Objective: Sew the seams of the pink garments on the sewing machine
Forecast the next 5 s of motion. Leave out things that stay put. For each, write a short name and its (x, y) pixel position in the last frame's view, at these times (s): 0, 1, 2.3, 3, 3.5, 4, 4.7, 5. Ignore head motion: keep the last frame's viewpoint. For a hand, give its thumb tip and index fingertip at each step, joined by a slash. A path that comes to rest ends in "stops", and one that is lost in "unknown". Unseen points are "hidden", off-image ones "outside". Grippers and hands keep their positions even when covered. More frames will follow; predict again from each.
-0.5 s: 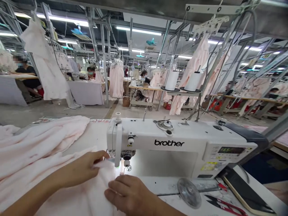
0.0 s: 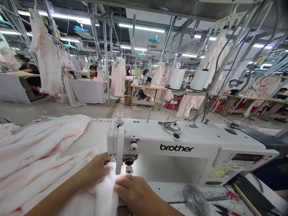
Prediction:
pink fleece garment: (52, 165) (50, 165) (43, 170) (51, 166) (49, 172) (51, 172) (49, 168) (53, 166)
right hand: (114, 199)/(116, 191) (116, 201)/(112, 196) (119, 197)/(117, 183) (115, 206)/(124, 191) unknown

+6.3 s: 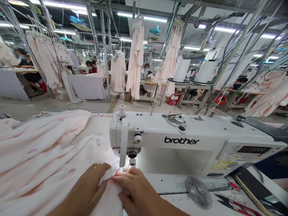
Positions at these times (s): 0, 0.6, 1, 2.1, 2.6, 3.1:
pink fleece garment: (58, 157) (60, 156) (60, 155) (59, 156) (63, 155) (64, 156)
left hand: (107, 178)/(105, 166) (110, 177)/(107, 167) (110, 188)/(110, 173) (114, 179)/(111, 170) unknown
right hand: (122, 196)/(112, 181) (125, 199)/(112, 192) (124, 207)/(125, 203) (123, 195)/(123, 194) (123, 199)/(126, 200) (125, 201)/(127, 203)

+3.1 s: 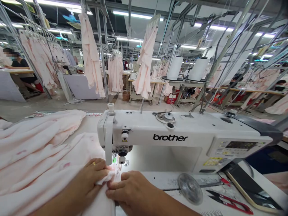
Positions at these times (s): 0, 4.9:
pink fleece garment: (53, 156) (11, 186)
left hand: (105, 182)/(107, 169) (94, 201)/(99, 185)
right hand: (116, 199)/(118, 201) outside

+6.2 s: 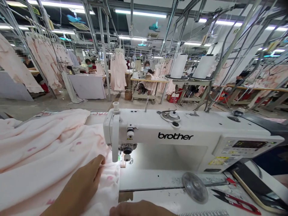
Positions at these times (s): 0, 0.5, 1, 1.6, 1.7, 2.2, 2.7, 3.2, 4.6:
left hand: (105, 161)/(101, 168) (107, 182)/(118, 171) (111, 177)/(116, 162) (104, 168)/(103, 166) (104, 168)/(102, 168) (107, 181)/(118, 168) (106, 170)/(101, 166) (102, 177)/(103, 164) (110, 183)/(103, 168)

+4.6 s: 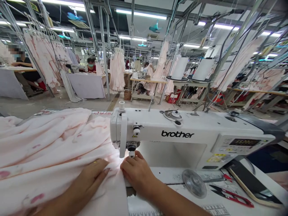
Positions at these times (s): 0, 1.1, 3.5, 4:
left hand: (115, 178)/(107, 165) (113, 180)/(119, 167) unknown
right hand: (123, 166)/(124, 170) (129, 180)/(128, 180) (124, 198)/(125, 189) (125, 206)/(128, 199)

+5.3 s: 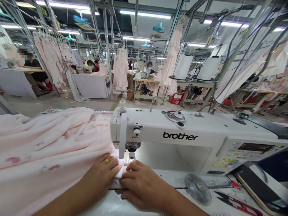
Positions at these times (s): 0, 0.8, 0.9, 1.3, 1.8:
left hand: (116, 175)/(118, 162) (117, 179)/(117, 169) (116, 181)/(120, 171) (112, 191)/(121, 175) (112, 174)/(120, 159)
right hand: (121, 200)/(124, 189) (121, 198)/(124, 190) (122, 195)/(125, 189) (125, 190)/(123, 185) (119, 186)/(121, 163)

